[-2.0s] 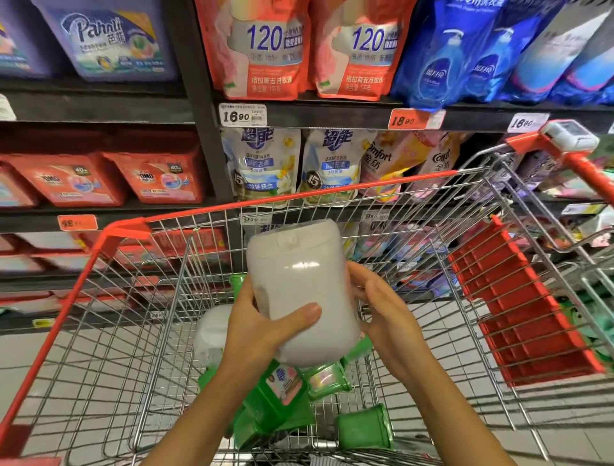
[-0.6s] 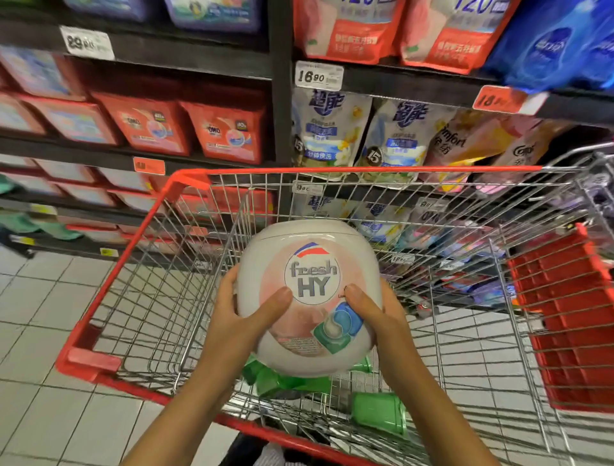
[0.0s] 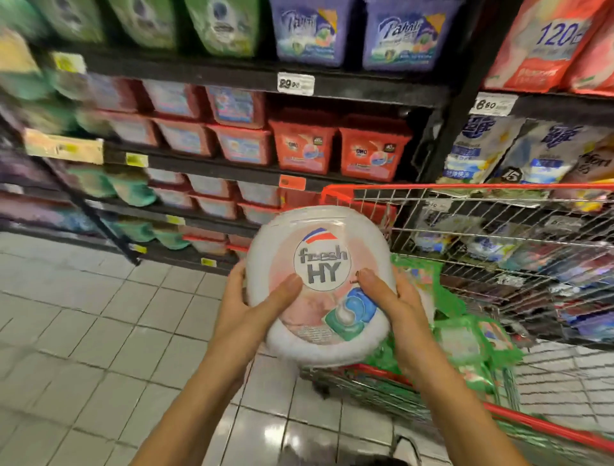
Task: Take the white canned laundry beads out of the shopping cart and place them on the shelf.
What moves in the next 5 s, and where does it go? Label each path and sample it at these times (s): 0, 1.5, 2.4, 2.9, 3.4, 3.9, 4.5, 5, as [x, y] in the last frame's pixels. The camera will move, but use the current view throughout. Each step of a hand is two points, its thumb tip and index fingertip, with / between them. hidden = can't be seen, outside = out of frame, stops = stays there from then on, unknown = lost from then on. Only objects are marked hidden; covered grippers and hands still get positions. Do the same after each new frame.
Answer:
white Fresh HY laundry bead tub: [319, 285] outside outside outside outside outside outside hidden
left hand: [295, 287]/[267, 252] outside outside outside outside outside [270, 104]/[271, 94] [272, 278]/[276, 275]
right hand: [352, 282]/[353, 258] outside outside outside outside outside [336, 150]/[325, 133] [336, 371]/[333, 356]

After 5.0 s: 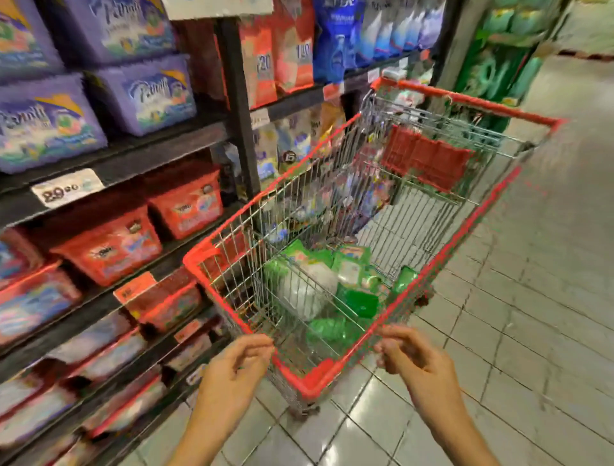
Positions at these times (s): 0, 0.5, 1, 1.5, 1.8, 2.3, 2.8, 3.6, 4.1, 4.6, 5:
white Fresh HY laundry bead tub: [307, 288] [307, 288] [307, 288] [306, 288] [306, 296] [321, 280] [349, 239] [348, 219] [372, 231] [357, 203] [349, 199]
left hand: [274, 357]/[281, 348] [360, 321]/[368, 309] [335, 245]/[330, 241] [309, 250]/[311, 281] [300, 264]/[307, 270] [314, 252]/[312, 269] [353, 216]/[343, 229] [360, 195]/[327, 195] [381, 195]/[349, 193] [368, 184]/[311, 200] [360, 181]/[318, 195]
right hand: [388, 343]/[382, 336] [442, 299]/[439, 290] [366, 218]/[362, 218] [331, 250]/[331, 252] [309, 265]/[311, 272] [325, 248]/[326, 252] [367, 210]/[348, 218] [373, 185]/[352, 190] [382, 205]/[333, 198] [379, 178]/[357, 180] [382, 170]/[357, 181]

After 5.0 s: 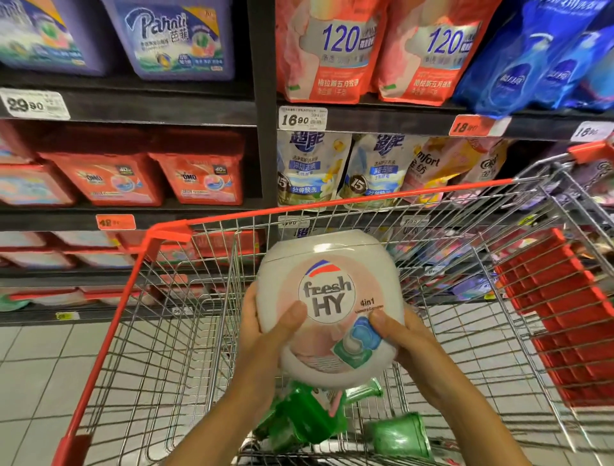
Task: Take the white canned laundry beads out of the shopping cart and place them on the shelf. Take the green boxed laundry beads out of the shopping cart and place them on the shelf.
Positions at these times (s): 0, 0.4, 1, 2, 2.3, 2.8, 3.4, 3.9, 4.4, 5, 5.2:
white Fresh HY laundry bead tub: [329, 307] [203, 342] outside outside hidden hidden outside outside outside outside outside
left hand: [307, 316]/[274, 274] [140, 374]/[121, 319] outside outside unknown
right hand: [370, 326]/[360, 293] [238, 362]/[245, 310] outside outside unknown

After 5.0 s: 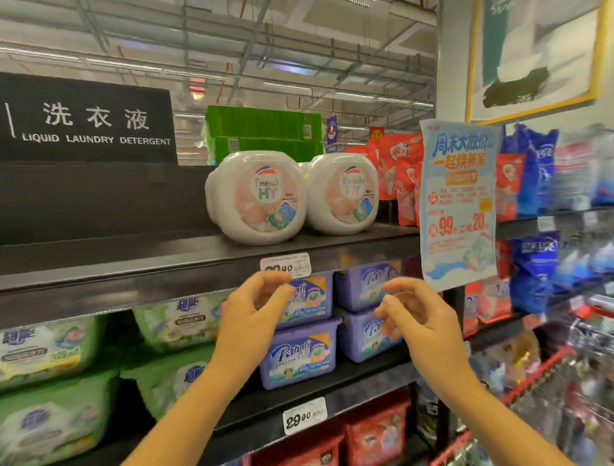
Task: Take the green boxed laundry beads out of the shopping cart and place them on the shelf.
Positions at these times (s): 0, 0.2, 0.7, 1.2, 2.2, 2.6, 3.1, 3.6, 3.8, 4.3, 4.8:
left hand: [292, 298]/[298, 291] [357, 404]/[366, 398] outside outside outside outside outside outside unknown
right hand: [394, 309]/[389, 305] [521, 441]/[511, 437] outside outside outside outside outside outside outside unknown

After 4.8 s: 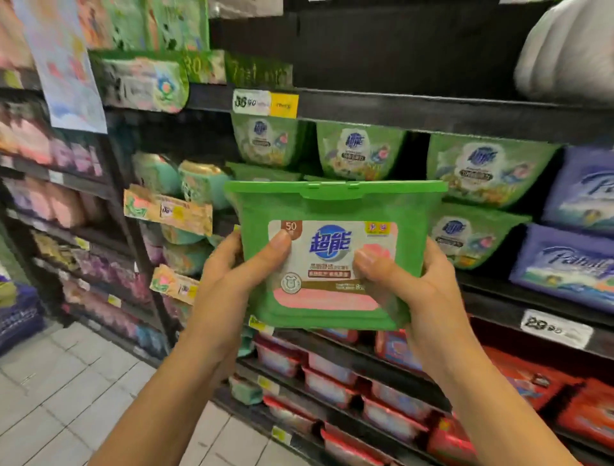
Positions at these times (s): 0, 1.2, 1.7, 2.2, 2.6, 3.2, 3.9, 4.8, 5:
light green laundry bead box: [334, 254] [350, 59] [357, 68] [355, 59] [346, 56] [346, 56] hidden hidden hidden
left hand: [283, 236]/[291, 220] [335, 51]/[328, 53] [343, 59]/[333, 66] [333, 56]/[333, 59] [330, 22]/[339, 20] [338, 243]/[347, 240] outside unknown
right hand: [359, 257]/[363, 224] [357, 66]/[365, 58] [363, 74]/[379, 69] [380, 67]/[381, 67] [386, 33]/[387, 35] [436, 333]/[430, 323] unknown

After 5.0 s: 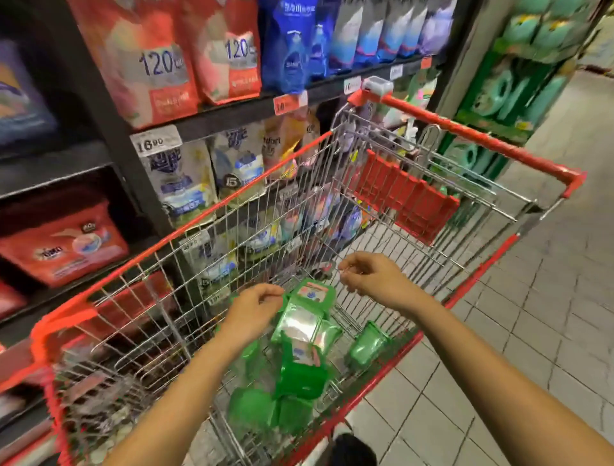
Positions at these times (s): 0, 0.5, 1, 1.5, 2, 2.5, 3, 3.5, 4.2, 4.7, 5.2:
dark green laundry bead box: [302, 369] [302, 369] [298, 368] [297, 347] [280, 293] [221, 443] outside hidden hidden hidden hidden
left hand: [280, 299]/[287, 293] [271, 353]/[274, 352] [295, 364]/[284, 377] [287, 338]/[264, 357] [255, 291]/[243, 294] outside unknown
right hand: [341, 275]/[337, 272] [313, 312]/[311, 308] [302, 350]/[300, 349] [301, 332]/[301, 332] [302, 285]/[297, 271] [248, 408]/[207, 351] outside unknown

